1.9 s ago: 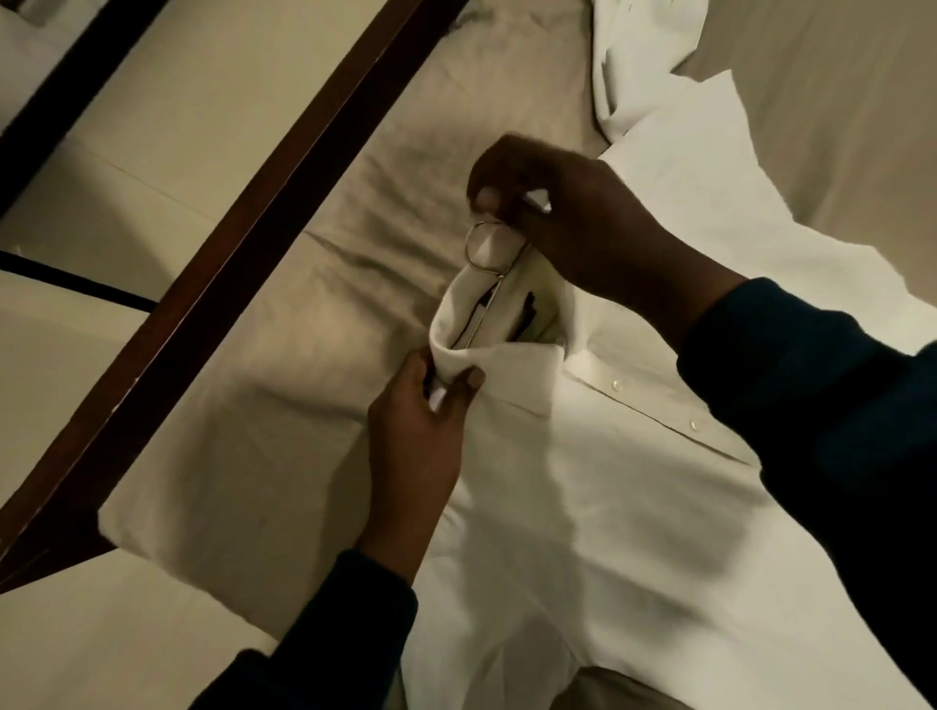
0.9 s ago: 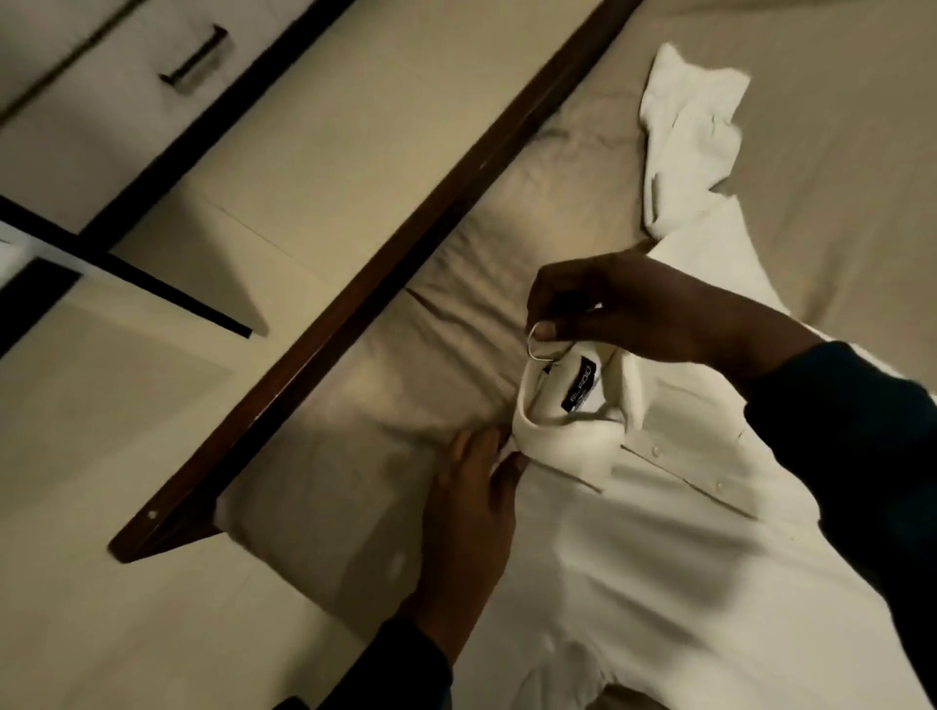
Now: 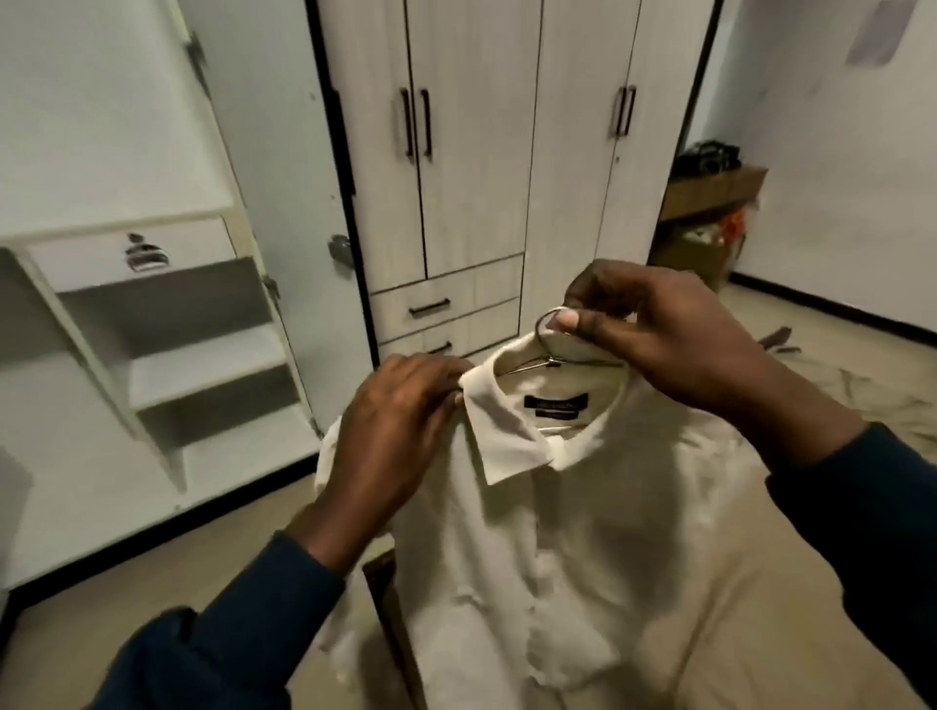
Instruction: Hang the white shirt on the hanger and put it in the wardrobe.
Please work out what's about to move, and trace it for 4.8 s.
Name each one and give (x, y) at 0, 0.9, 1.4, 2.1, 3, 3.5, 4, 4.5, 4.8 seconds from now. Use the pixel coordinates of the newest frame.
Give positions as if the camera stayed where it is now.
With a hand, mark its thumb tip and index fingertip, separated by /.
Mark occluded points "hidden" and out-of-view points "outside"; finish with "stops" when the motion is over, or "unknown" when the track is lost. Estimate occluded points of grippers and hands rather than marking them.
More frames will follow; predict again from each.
white shirt: (542, 542) (154, 328) (62, 275) (16, 189) outside outside outside outside outside
metal wire hanger: (552, 357) outside outside outside outside outside outside outside outside
left hand: (457, 393)/(469, 375) (16, 16)/outside outside outside outside outside outside outside outside
right hand: (559, 312)/(565, 317) (194, 167)/(269, 200) outside/(135, 86) outside/(40, 11) outside outside outside outside outside

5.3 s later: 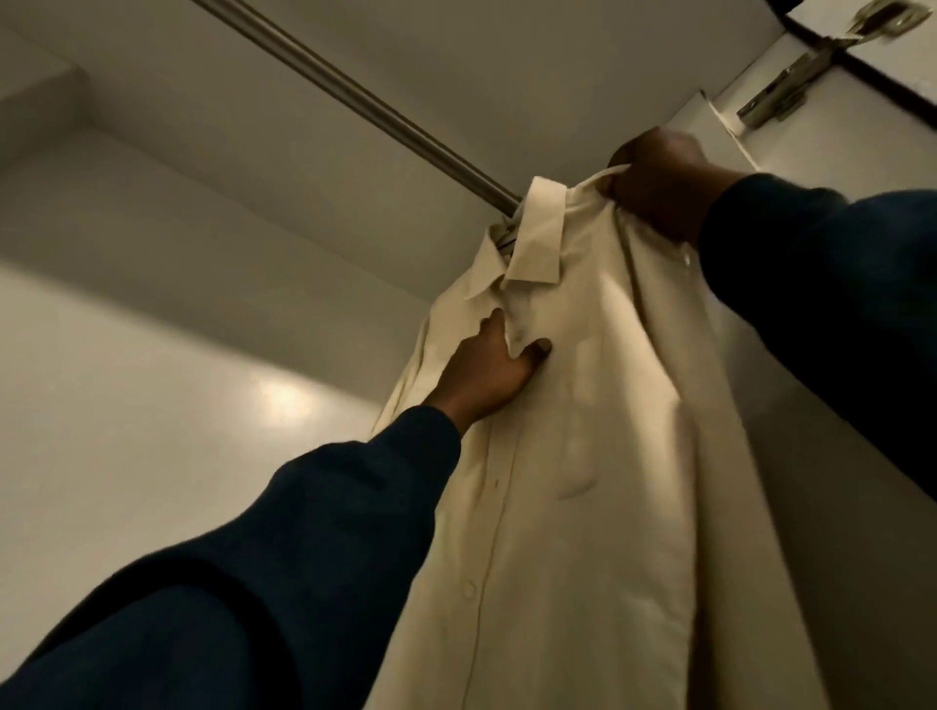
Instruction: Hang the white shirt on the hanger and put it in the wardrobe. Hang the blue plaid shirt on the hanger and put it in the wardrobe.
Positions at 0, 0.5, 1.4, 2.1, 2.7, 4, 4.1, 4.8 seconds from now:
white shirt: (564, 454) (640, 521) (551, 592) (670, 615) outside hidden hidden hidden
metal wire hanger: (507, 237) (503, 231) (495, 214) (495, 214) hidden hidden hidden hidden
left hand: (551, 337)/(505, 305) (554, 515)/(486, 418) outside outside outside unknown
right hand: (607, 175)/(610, 170) (537, 309)/(500, 236) outside outside unknown

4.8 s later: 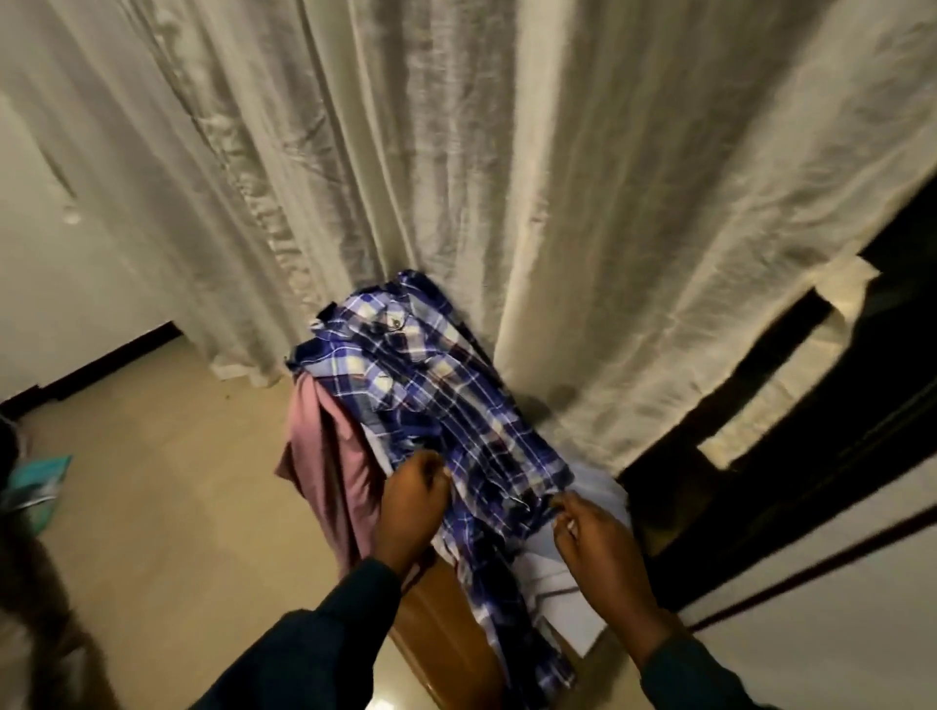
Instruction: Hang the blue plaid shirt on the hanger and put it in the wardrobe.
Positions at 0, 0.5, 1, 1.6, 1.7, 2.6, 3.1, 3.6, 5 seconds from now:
blue plaid shirt: (447, 425) (420, 403) (428, 408) (451, 396) (454, 400) (480, 424) (459, 404) (494, 377) (524, 261)
left hand: (445, 467)/(447, 464) (346, 352)/(311, 372) (332, 347)/(325, 338) (348, 307)/(331, 319) (347, 305)/(338, 318) (345, 275)/(383, 293) (340, 268)/(352, 250) (324, 211)/(368, 188) outside
right hand: (563, 535)/(551, 515) (439, 381)/(435, 375) (386, 325)/(410, 308) (401, 274)/(391, 266) (394, 250)/(384, 248) (409, 280)/(432, 286) (397, 293)/(427, 255) (436, 272)/(474, 261) (472, 219)/(482, 151)

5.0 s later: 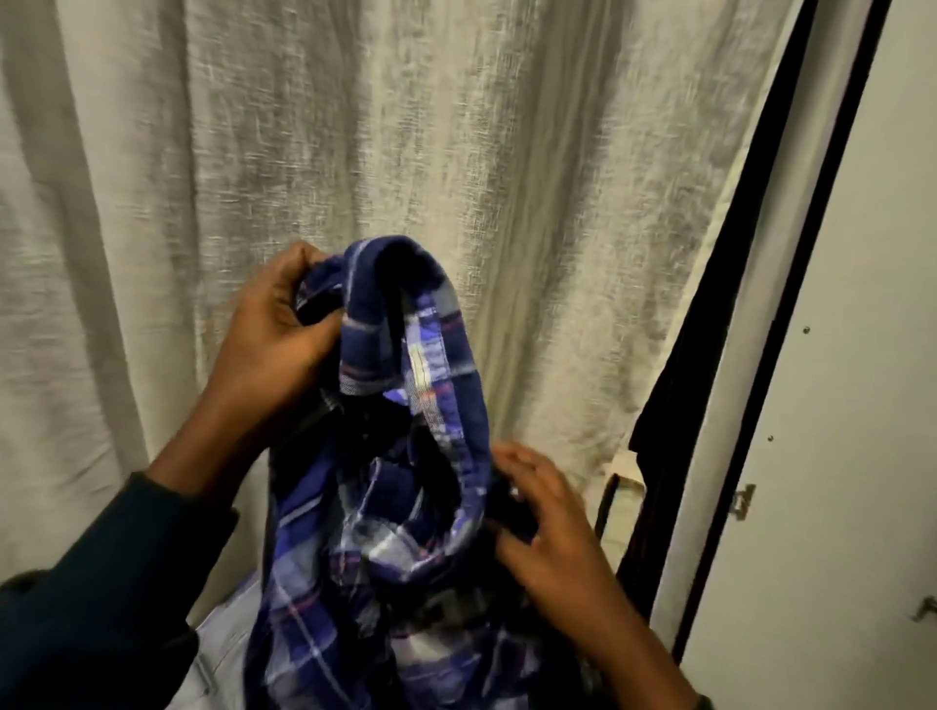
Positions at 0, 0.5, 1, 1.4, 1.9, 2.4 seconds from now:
blue plaid shirt: (395, 512) (402, 511) (466, 512) (543, 449) (570, 430) (613, 470)
left hand: (372, 300)/(345, 297) (349, 291)/(316, 297) (358, 316)/(353, 310) (404, 277)/(406, 267) (454, 259)/(460, 232) (482, 261)/(487, 291)
right hand: (481, 520)/(469, 462) (485, 488)/(484, 469) (643, 390)/(639, 375) (717, 288)/(740, 284) (801, 300)/(811, 297) (865, 341)/(870, 347)

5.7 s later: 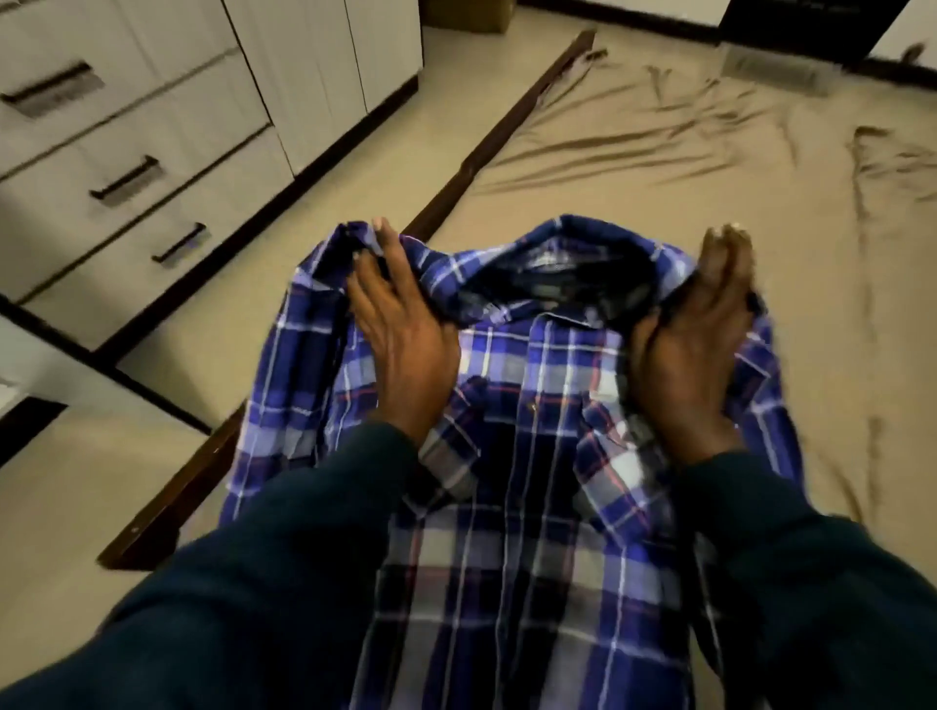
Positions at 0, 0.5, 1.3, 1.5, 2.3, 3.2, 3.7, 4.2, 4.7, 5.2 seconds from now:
blue plaid shirt: hidden (475, 479) (476, 511) (467, 506) (480, 518) (475, 507) (466, 525) (461, 539) (449, 529) (462, 512)

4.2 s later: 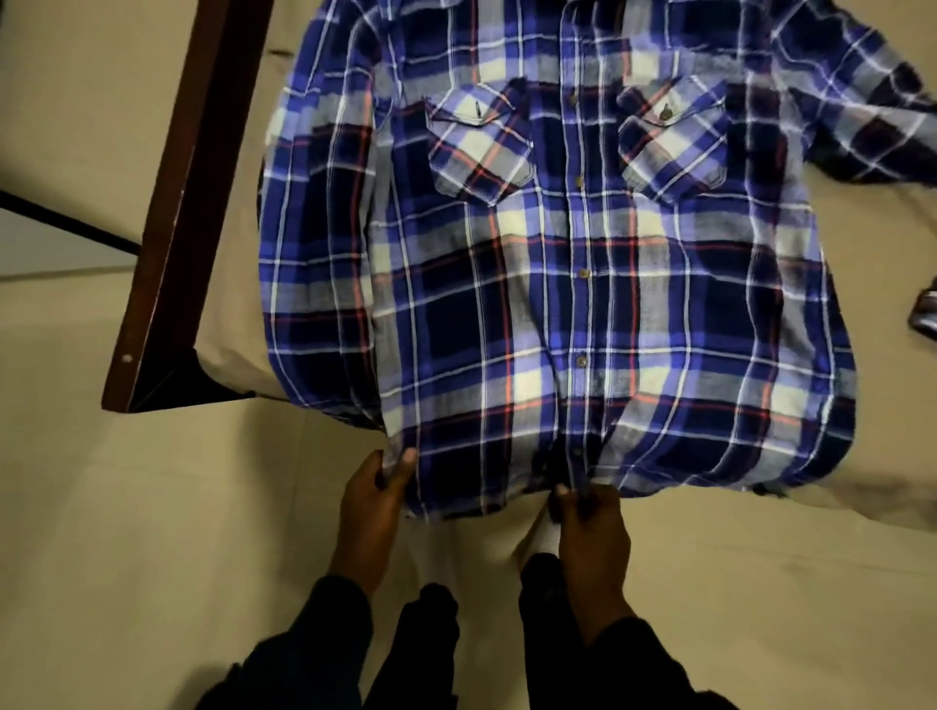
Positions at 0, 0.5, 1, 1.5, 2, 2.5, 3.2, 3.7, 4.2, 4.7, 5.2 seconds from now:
blue plaid shirt: (578, 249) (592, 217) (562, 220) (558, 205) (614, 175) (590, 200) (590, 200) (590, 200) (562, 205) (577, 203) (572, 198)
left hand: (413, 449)/(422, 445) (368, 271)/(350, 271) outside outside outside (599, 31)/outside (545, 128)/(515, 101) (535, 328)/(484, 297) (492, 416)/(486, 408) (418, 402)/(423, 399) (483, 401)/(462, 399)
right hand: (564, 483)/(571, 495) (559, 349)/(553, 356) outside outside outside outside (805, 240)/(863, 215) (759, 332)/(786, 314) (721, 440)/(701, 445) (826, 464)/(802, 473) (762, 438)/(795, 457)

